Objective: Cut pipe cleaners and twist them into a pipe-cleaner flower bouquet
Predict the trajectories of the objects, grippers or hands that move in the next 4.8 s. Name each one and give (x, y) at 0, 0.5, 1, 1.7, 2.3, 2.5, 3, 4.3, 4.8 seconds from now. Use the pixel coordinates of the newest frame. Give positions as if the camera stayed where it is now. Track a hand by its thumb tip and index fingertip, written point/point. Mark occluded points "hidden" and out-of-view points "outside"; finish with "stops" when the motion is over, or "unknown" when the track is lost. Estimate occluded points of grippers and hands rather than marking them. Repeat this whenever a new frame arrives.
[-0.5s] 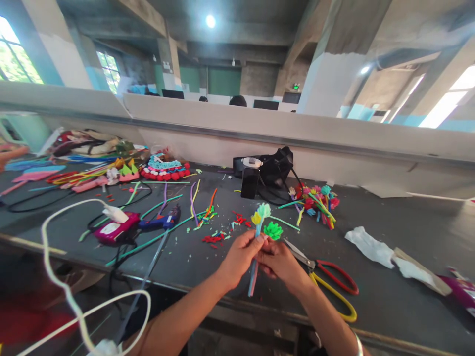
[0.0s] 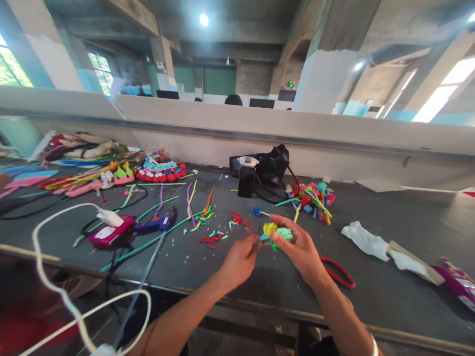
bunch of yellow, mint and green pipe-cleaner flowers: (269, 236) (273, 240) (269, 234) (260, 226) (260, 229) (269, 235) (263, 248) (273, 238) (271, 238)
left hand: (263, 243)/(259, 253) (269, 246)/(264, 259) (266, 241)/(264, 253) (259, 234)/(260, 245) (259, 238)/(260, 253) (264, 242)/(263, 257) (262, 240)/(261, 229) (261, 246)/(260, 256) (256, 246)/(260, 242)
right hand: (273, 232)/(271, 220) (293, 218)/(285, 231) (281, 226)/(282, 222) (308, 214)/(301, 228) (258, 235)/(257, 242) (261, 236)/(260, 235) (262, 241)/(261, 245) (316, 217)/(309, 225) (276, 239)/(275, 232)

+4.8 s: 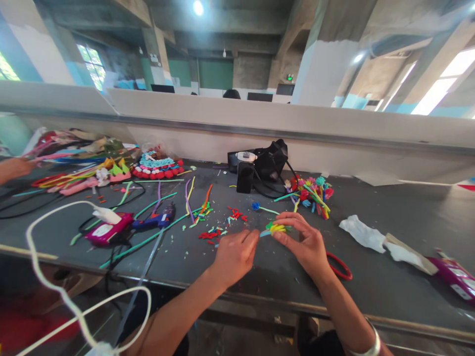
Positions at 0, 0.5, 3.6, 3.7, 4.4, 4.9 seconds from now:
bunch of yellow, mint and green pipe-cleaner flowers: (270, 232) (271, 232) (241, 213) (242, 213) (272, 214) (277, 213)
left hand: (255, 241)/(259, 237) (256, 240)/(259, 237) (247, 217)/(250, 219) (248, 218)/(251, 219) (266, 236)/(265, 242) (263, 236)/(266, 236)
right hand: (275, 234)/(274, 227) (326, 208)/(314, 224) (316, 211)/(301, 204) (299, 211)/(288, 208) (267, 212)/(267, 213) (272, 209)/(272, 210)

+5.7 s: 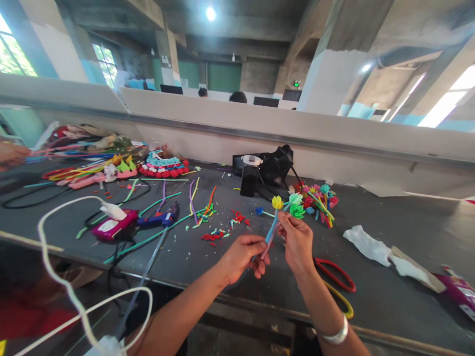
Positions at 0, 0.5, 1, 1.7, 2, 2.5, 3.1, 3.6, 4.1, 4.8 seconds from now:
bunch of yellow, mint and green pipe-cleaner flowers: (281, 218) (279, 216) (276, 218) (276, 231) (273, 245) (283, 278) (277, 311) (267, 278) (259, 267) (264, 257)
left hand: (271, 245)/(272, 250) (265, 240)/(261, 245) (267, 240)/(262, 248) (269, 243)/(267, 255) (275, 269)/(268, 276) (263, 310)/(258, 327) (272, 352)/(262, 352) (265, 307)/(262, 307) (259, 286)/(254, 294) (266, 280)/(264, 278)
right hand: (279, 212)/(278, 221) (279, 213)/(274, 216) (272, 220)/(267, 220) (262, 232)/(262, 236) (258, 247)/(259, 250) (268, 282)/(260, 284) (255, 319)/(260, 341) (258, 290)/(257, 299) (257, 274)/(257, 291) (263, 260)/(264, 276)

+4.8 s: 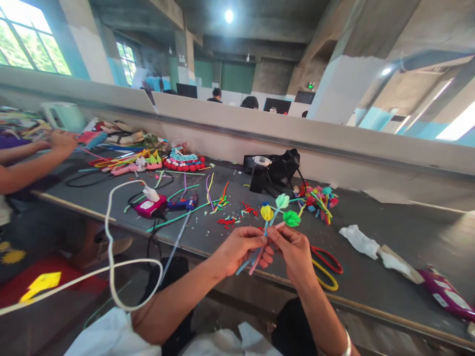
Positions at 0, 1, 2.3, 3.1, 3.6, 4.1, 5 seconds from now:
bunch of yellow, mint and green pipe-cleaner flowers: (270, 227) (272, 222) (291, 222) (262, 215) (207, 192) (210, 192) (269, 205)
purple pipe cleaner: (208, 192) (208, 192) (208, 192) (208, 192) (208, 192) (216, 186) (264, 264)
left hand: (271, 240)/(269, 241) (273, 232)/(270, 236) (283, 241)/(282, 247) (255, 225)/(258, 234) (202, 204)/(206, 211) (209, 201)/(213, 208) (264, 217)/(266, 227)
right hand: (269, 229)/(269, 240) (271, 231)/(269, 230) (282, 223)/(281, 225) (256, 216)/(259, 229) (212, 199)/(212, 198) (214, 187)/(216, 182) (265, 255)/(257, 241)

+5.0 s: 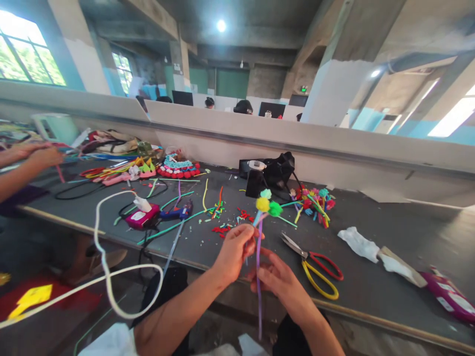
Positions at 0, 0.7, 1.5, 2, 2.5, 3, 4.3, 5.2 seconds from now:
bunch of yellow, mint and green pipe-cleaner flowers: (261, 214) (295, 278) (267, 313) (265, 313) (245, 300) (250, 297) (257, 308) outside
purple pipe cleaner: (259, 277) (312, 300) (297, 338) (285, 331) (250, 344) (252, 341) (244, 329) outside
left hand: (256, 227)/(259, 237) (280, 292)/(281, 317) (251, 334)/(248, 351) (244, 334)/(243, 349) (228, 318)/(234, 324) (232, 322)/(238, 326) (242, 331)/(242, 334) outside
right hand: (258, 268)/(251, 253) (280, 288)/(278, 291) (257, 332)/(251, 330) (258, 344)/(252, 335) outside outside outside/(241, 339) outside/(254, 345)

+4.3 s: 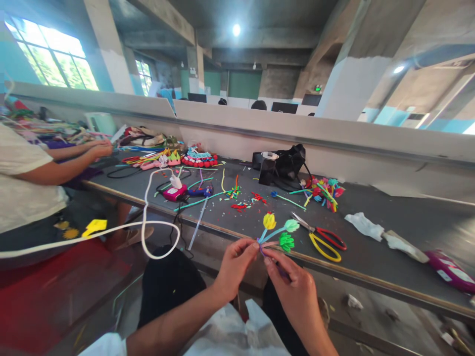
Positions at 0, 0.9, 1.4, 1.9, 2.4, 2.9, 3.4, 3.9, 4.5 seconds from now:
bunch of yellow, mint and green pipe-cleaner flowers: (272, 234) (289, 269) (293, 296) (283, 266) (283, 244) (285, 251) (291, 254) (294, 254) (294, 250)
purple pipe cleaner: (262, 248) (273, 273) (270, 277) (276, 263) (271, 256) (270, 260) (274, 259) (277, 259) (279, 256)
left hand: (261, 244)/(260, 252) (264, 265)/(252, 272) (267, 287)/(263, 291) (273, 266)/(274, 277) (268, 251)/(262, 258) (268, 259)/(264, 267) (274, 258)/(274, 261) (276, 264)/(281, 269) (275, 262)/(282, 260)
right hand: (268, 261)/(260, 253) (271, 268)/(270, 256) (271, 269)/(269, 271) (275, 257)/(280, 261) (279, 274)/(274, 270) (273, 265)/(268, 264) (276, 259)/(275, 263) (279, 261)/(277, 261) (280, 256)/(277, 258)

